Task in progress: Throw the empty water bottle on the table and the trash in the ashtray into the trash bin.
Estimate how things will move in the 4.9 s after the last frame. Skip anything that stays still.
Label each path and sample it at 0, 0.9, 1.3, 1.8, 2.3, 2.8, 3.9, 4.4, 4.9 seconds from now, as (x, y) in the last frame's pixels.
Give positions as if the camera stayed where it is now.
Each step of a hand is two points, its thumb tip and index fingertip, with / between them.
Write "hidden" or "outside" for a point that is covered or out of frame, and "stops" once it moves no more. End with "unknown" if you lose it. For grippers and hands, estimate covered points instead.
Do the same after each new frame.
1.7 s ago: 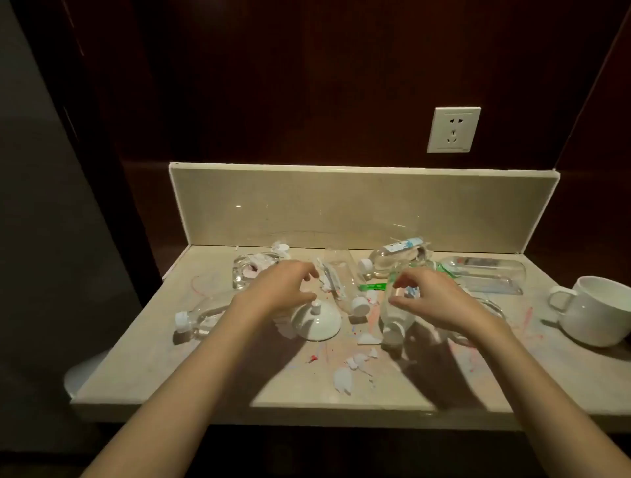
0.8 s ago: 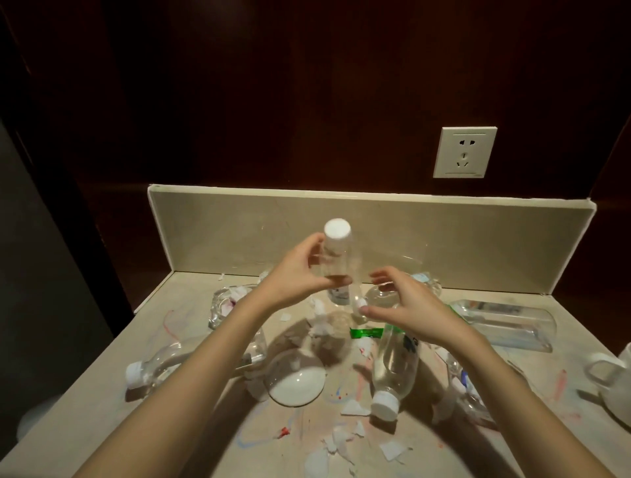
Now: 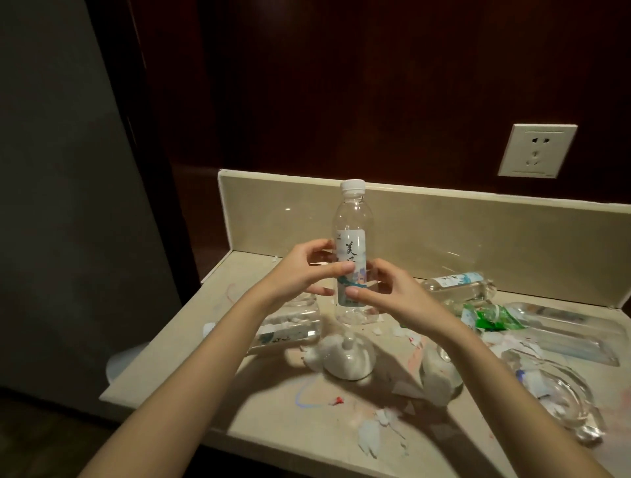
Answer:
empty clear water bottle with white cap: (352, 254) (294, 267) (376, 256) (380, 278) (186, 387) outside hidden hidden hidden
empty clear water bottle with white cap: (279, 327) (212, 280) (308, 259) (314, 283) (134, 396) outside hidden hidden hidden
left hand: (347, 266)/(345, 249) (212, 292)/(219, 273) (312, 273)/(310, 259) (313, 299)/(314, 279) (126, 445)/(135, 378) outside outside outside (166, 444)/(185, 385)
right hand: (342, 285)/(343, 272) (284, 280)/(290, 257) (379, 262)/(364, 250) (369, 294)/(367, 271) (180, 420)/(196, 368) outside outside outside (217, 448)/(224, 389)

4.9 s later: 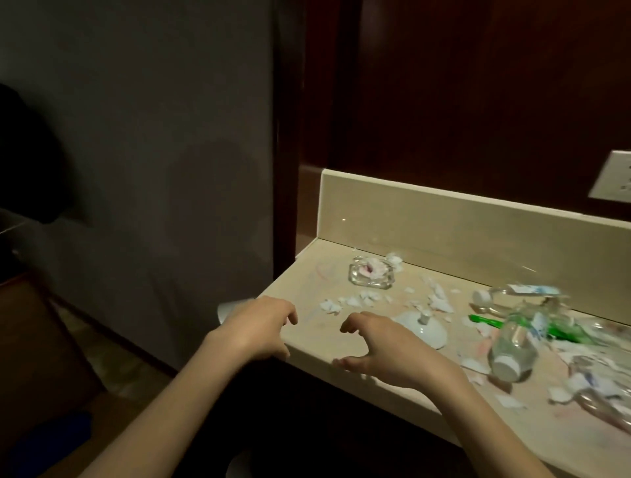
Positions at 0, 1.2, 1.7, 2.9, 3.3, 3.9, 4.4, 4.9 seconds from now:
square glass ashtray: (371, 273) (371, 271) (373, 250) (280, 370) (211, 472) outside outside outside
crumpled red-stained tissue: (372, 268) (371, 268) (373, 249) (281, 364) (214, 465) outside hidden hidden
left hand: (294, 347)/(303, 314) (360, 262)/(348, 269) (355, 248)/(353, 248) (253, 366)/(250, 362) (186, 467)/(183, 458) outside outside outside
right hand: (335, 353)/(336, 320) (384, 270)/(393, 275) (390, 252)/(396, 252) (304, 367)/(311, 362) (233, 466)/(241, 459) outside outside outside

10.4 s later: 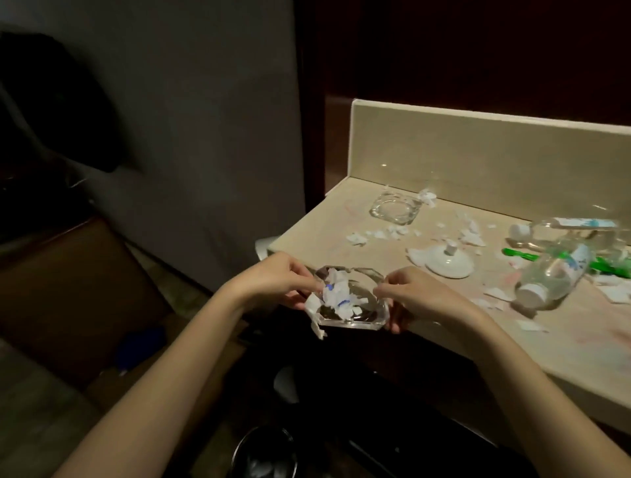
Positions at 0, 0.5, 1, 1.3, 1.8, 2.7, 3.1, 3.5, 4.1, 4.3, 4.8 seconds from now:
square glass ashtray: (350, 299) (241, 338) (260, 404) (269, 436) (262, 449) (243, 413) (207, 347) (273, 295) (589, 299) outside outside
white and blue paper trash: (338, 296) (238, 337) (255, 407) (264, 443) hidden hidden hidden hidden hidden hidden hidden
left hand: (322, 289)/(320, 295) (219, 332)/(214, 335) (244, 401)/(243, 399) (256, 438)/(252, 434) (251, 453)/(251, 446) (225, 412)/(224, 404) (185, 340)/(189, 330) (257, 283)/(259, 278) (560, 280)/(543, 279) outside/(619, 297) outside/(629, 301)
right hand: (379, 293)/(380, 306) (268, 335)/(269, 342) (273, 398)/(276, 401) (277, 434)/(281, 432) (271, 449)/(273, 445) (257, 400)/(260, 407) (231, 332)/(237, 342) (306, 289)/(313, 303) outside outside outside

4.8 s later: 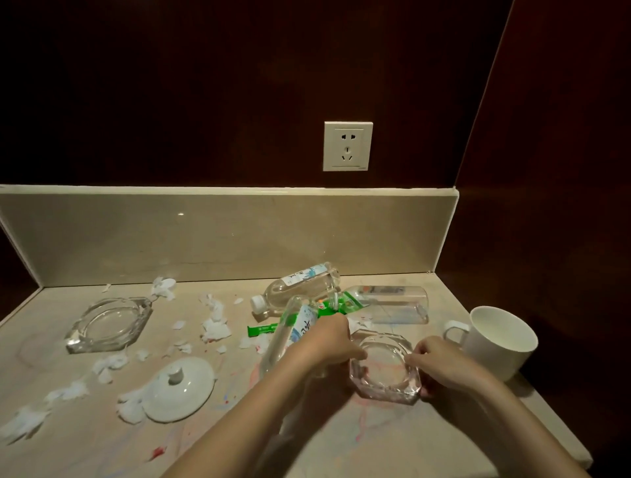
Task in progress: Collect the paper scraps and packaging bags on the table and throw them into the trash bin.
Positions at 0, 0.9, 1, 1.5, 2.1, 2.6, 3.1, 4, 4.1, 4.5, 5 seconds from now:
capless clear bottle with red logo: (386, 304) (386, 304) (385, 298) (325, 255) (161, 274) (21, 326) (16, 349) outside outside outside outside
white ceramic cup lid: (178, 387) (178, 387) (178, 387) (178, 387) (178, 387) (180, 358) (237, 292) stops
bunch of white paper scraps: hidden hidden hidden hidden (135, 404) (135, 404) (135, 404) (135, 404) (132, 406) (135, 399) outside
left hand: (362, 352)/(343, 354) (259, 320)/(295, 301) (263, 319)/(294, 301) (317, 293)/(310, 256) (166, 297)/(170, 274) (37, 339)/(54, 309) (23, 379)/(47, 335) outside outside outside/(3, 387) outside
right hand: (403, 354)/(412, 369) (376, 305)/(371, 281) (376, 305)/(373, 282) (318, 271)/(320, 250) (225, 329)/(226, 312) (166, 345)/(174, 342) (224, 278)/(226, 279) (122, 389)/(180, 370) (116, 411)/(164, 381) (139, 399)/(154, 392) outside

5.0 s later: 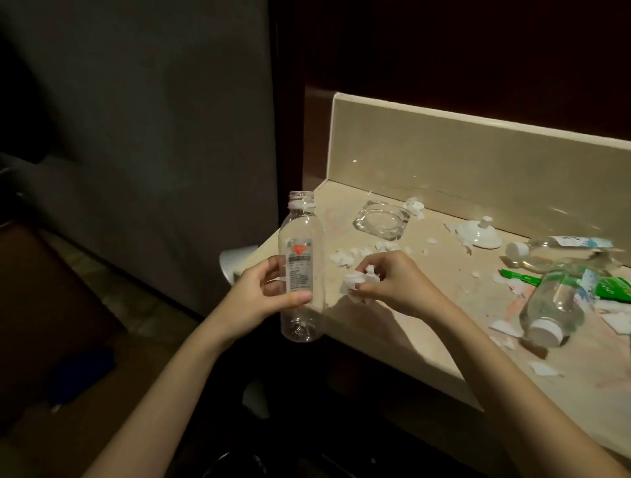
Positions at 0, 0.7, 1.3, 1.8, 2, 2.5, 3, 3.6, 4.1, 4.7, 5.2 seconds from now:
capless clear bottle with red logo: (301, 268) (201, 425) outside hidden hidden hidden hidden hidden hidden hidden hidden
bunch of white paper scraps: (361, 281) (231, 435) outside hidden hidden hidden hidden hidden hidden hidden hidden
full water bottle with white cap: (562, 252) (562, 252) (562, 252) (562, 252) (562, 252) (562, 252) (562, 252) (562, 252) (565, 256) (563, 231) (582, 226)
full water bottle with white cap: (557, 303) (557, 303) (557, 303) (557, 303) (557, 303) (557, 303) (557, 303) (557, 303) (557, 304) outside outside
left hand: (310, 302)/(304, 269) (210, 451)/(202, 422) outside outside/(214, 458) (195, 458)/(196, 430) (221, 334)/(231, 296) (372, 272)/(370, 246) (514, 247)/(519, 223) (554, 256)/(559, 228) (599, 216)/(594, 195) (614, 232)/(595, 211)
right hand: (353, 292)/(355, 290) (227, 446)/(228, 437) outside (232, 475)/(234, 459) (220, 447)/(222, 428) (238, 342)/(243, 314) (400, 279)/(399, 257) (562, 267)/(537, 253) (577, 298)/(539, 262) (610, 255)/(624, 237) outside

